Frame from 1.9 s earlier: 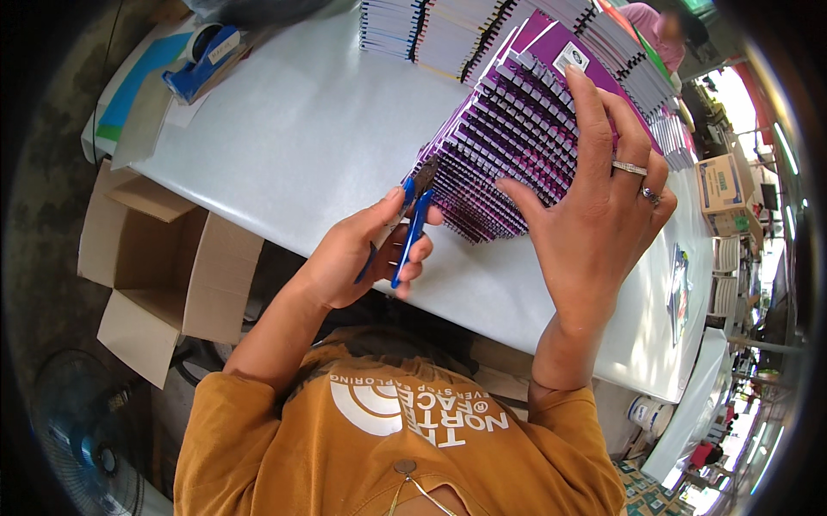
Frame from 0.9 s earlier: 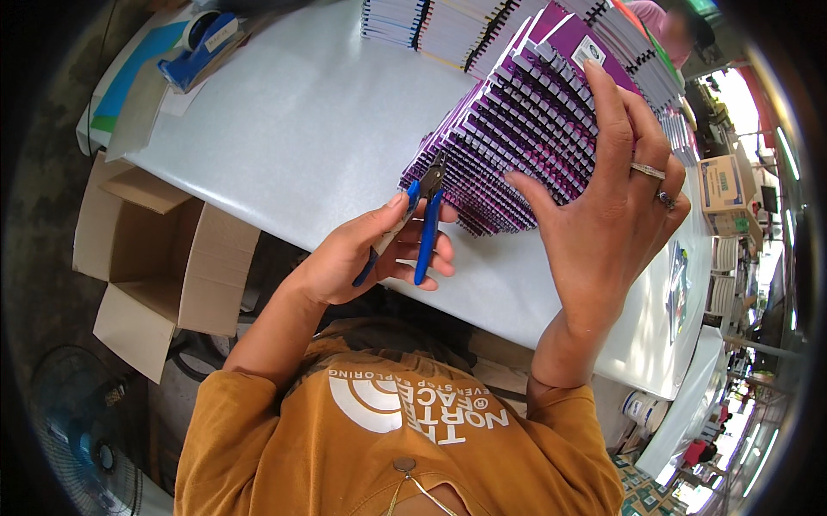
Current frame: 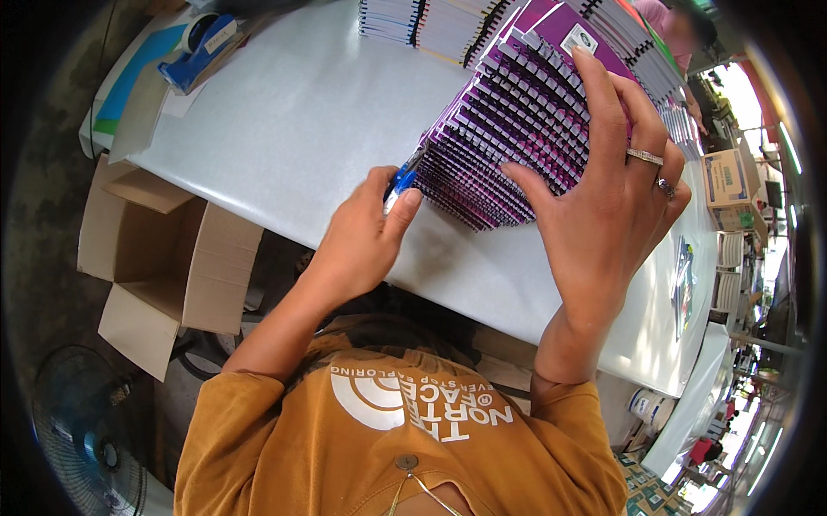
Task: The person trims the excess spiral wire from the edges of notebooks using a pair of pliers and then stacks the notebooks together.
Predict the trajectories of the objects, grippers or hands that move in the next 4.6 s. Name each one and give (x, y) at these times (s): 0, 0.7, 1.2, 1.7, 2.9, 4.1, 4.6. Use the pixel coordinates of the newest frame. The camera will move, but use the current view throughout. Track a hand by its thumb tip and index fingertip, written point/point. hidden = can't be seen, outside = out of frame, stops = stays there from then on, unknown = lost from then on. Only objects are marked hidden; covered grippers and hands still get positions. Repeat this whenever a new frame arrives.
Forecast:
blue-handled cutting pliers: (402, 184) (405, 198) (403, 199) (399, 206) (398, 194) (399, 212) (398, 208)
left hand: (413, 193)/(404, 186) (399, 186)/(423, 202) (386, 178)/(430, 207) (383, 181)/(429, 212) (399, 200)/(398, 213) (385, 190)/(426, 218) (384, 186)/(421, 215)
right hand: (532, 171)/(574, 63) (533, 171)/(574, 62) (537, 171)/(569, 62) (548, 163)/(578, 65) (530, 165)/(577, 61) (530, 162)/(576, 58) (548, 149)/(577, 54)

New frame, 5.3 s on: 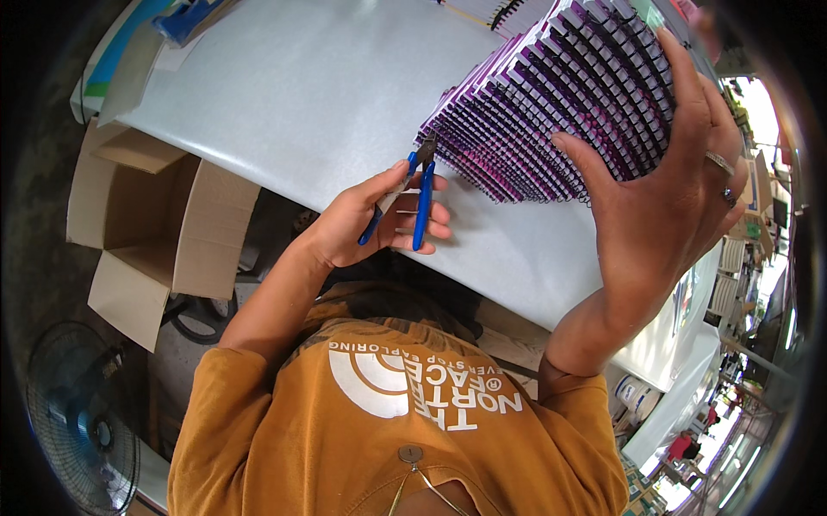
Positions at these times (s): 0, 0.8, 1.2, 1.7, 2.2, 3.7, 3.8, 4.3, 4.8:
blue-handled cutting pliers: (416, 177) (406, 171) (409, 174) (404, 165) (396, 167) (397, 163) (392, 160) (317, 98) (321, 105)
left hand: (398, 156)/(444, 188) (393, 146)/(435, 179) (396, 154)/(429, 187) (409, 170)/(392, 189) (397, 155)/(402, 185) (406, 178)/(361, 161) (392, 174)/(360, 165) (322, 115)/(299, 87) (322, 126)/(306, 91)
right hand: (577, 135)/(652, 39) (570, 133)/(651, 33) (566, 133)/(654, 35) (571, 134)/(649, 37) (578, 134)/(651, 38) (577, 129)/(651, 42) (576, 123)/(670, 39) (570, 204)/(618, 188) (562, 279)/(590, 271)

